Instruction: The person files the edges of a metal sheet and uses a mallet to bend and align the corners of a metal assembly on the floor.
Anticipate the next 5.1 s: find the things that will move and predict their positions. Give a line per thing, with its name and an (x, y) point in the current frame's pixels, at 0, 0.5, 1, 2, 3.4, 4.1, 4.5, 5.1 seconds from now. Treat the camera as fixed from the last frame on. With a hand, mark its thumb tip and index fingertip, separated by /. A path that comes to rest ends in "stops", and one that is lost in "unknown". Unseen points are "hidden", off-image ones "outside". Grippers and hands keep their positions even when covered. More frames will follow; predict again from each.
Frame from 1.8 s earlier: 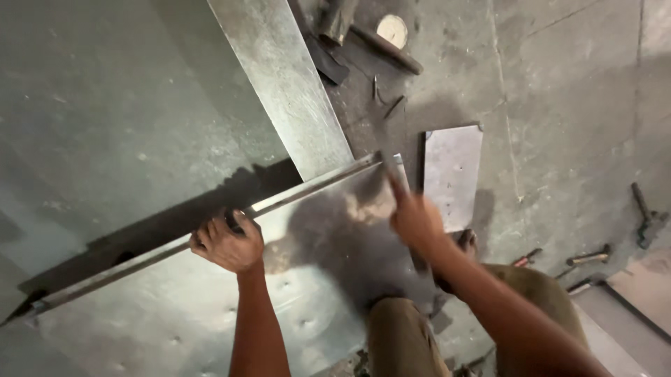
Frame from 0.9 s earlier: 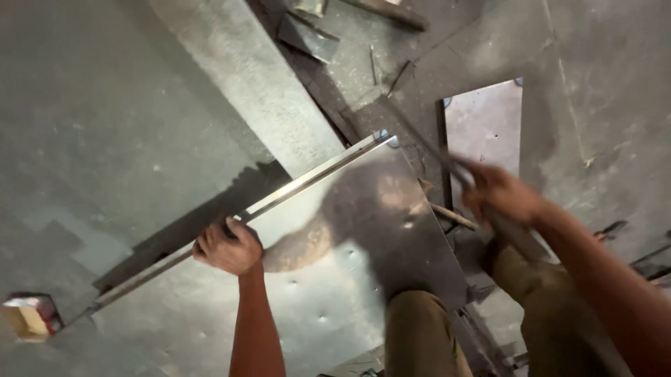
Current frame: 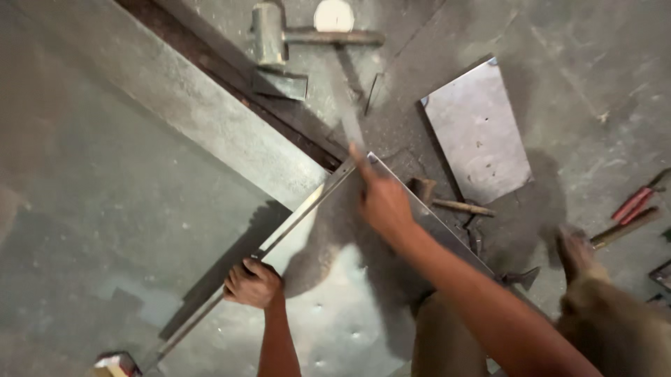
flat metal hand file: (356, 147) (412, 131) (551, 353) (474, 308) (498, 265) (473, 304) (493, 261) (486, 281)
large metal sheet panel: (341, 298) (345, 271) (340, 247) (403, 278) stops
left hand: (246, 256)/(248, 264) (245, 249)/(246, 257) (238, 235)/(229, 238) (509, 291)/(537, 251) (544, 230)/(558, 200) (506, 281)/(523, 237) (536, 229)/(558, 193) (521, 257)/(538, 217)
right hand: (370, 200)/(360, 158) (416, 163)/(412, 121) (509, 369)/(540, 364) (439, 336)/(449, 329) (464, 295)/(483, 285) (444, 331)/(456, 322) (456, 292)/(478, 281) (448, 311)/(468, 304)

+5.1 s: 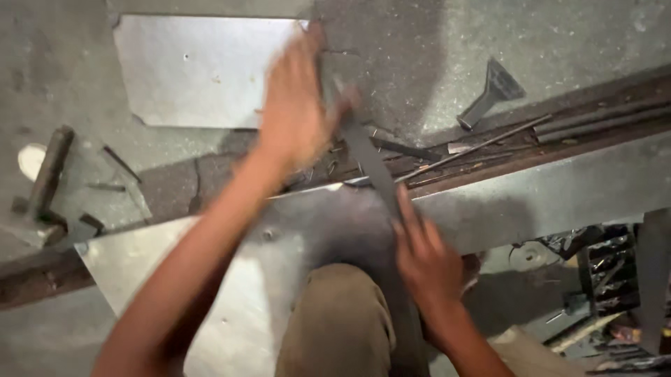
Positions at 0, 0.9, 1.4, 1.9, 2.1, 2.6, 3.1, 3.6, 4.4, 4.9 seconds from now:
flat metal hand file: (377, 173) (379, 169) (380, 182) (398, 227) (376, 148) (385, 146) (404, 182) (406, 199) (396, 209) (427, 255)
large metal sheet panel: (262, 288) (262, 288) (262, 288) (262, 288) (262, 288) (262, 288) (263, 306) (260, 291) (264, 288) (268, 281)
left hand: (358, 108)/(317, 44) (360, 111)/(314, 43) (362, 121)/(313, 59) (389, 176)/(352, 98) (365, 89)/(319, 23) (350, 78)/(293, 5) (258, 160)/(230, 136) (261, 158)/(239, 139) (256, 161)/(237, 145) (255, 161)/(238, 148)
right hand: (403, 242)/(407, 212) (408, 239)/(411, 212) (402, 250)/(408, 223) (422, 284)/(428, 249) (403, 230)/(410, 197) (408, 220)/(421, 184) (410, 241)/(416, 186) (404, 244)/(405, 191) (389, 259)/(407, 197) (416, 298)/(418, 228)

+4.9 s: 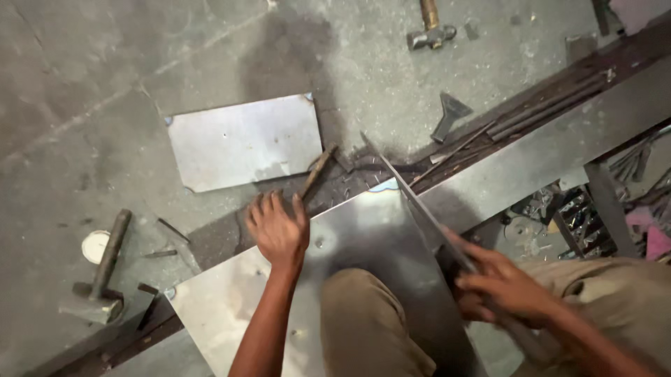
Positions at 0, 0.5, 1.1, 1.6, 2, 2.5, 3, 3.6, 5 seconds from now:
flat metal hand file: (438, 232) (417, 223) (405, 153) (439, 174) (452, 186) (432, 190) (403, 181) (416, 180) (421, 177)
large metal sheet panel: (320, 293) (318, 292) (317, 293) (319, 308) (319, 308) (319, 308) (319, 308) (319, 308) (317, 316)
left hand: (295, 196)/(277, 191) (294, 197)/(277, 192) (299, 192)/(289, 188) (392, 156)/(375, 169) (409, 152)/(398, 158) (403, 153)/(396, 152) (395, 138)/(376, 153) (394, 156)/(391, 149) (278, 199)/(271, 206)
right hand: (440, 265)/(426, 217) (426, 253)/(417, 207) (406, 183)/(405, 140) (448, 192)/(414, 178) (464, 205)/(424, 184) (441, 207)/(429, 198) (430, 200)/(425, 191) (451, 202)/(422, 192) (431, 191)/(400, 180)

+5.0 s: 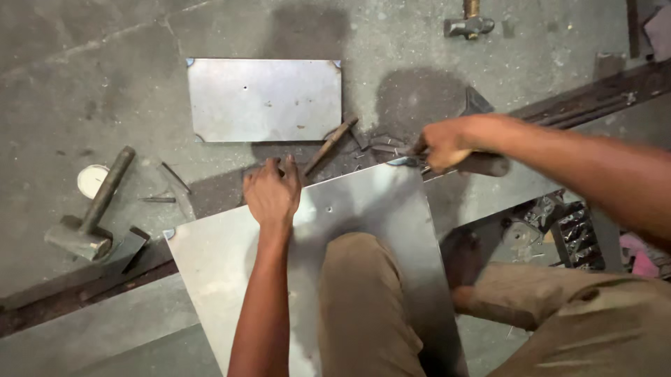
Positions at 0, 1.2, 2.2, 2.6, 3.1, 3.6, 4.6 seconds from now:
flat metal hand file: (440, 157) (416, 175) (402, 147) (412, 156) (406, 143) (416, 108) (651, 246)
large metal sheet panel: (312, 281) (324, 269) (317, 285) (316, 281) (322, 294) (322, 294) (298, 272)
left hand: (292, 158)/(282, 165) (285, 158)/(274, 169) (288, 153)/(276, 162) (284, 154)/(279, 159) (315, 284)/(293, 266) (321, 285)/(293, 266) outside
right hand: (449, 171)/(417, 159) (412, 201)/(415, 162) (415, 187)/(413, 161) (423, 192)/(422, 165) (418, 190)/(419, 163) (421, 133)/(422, 104) outside

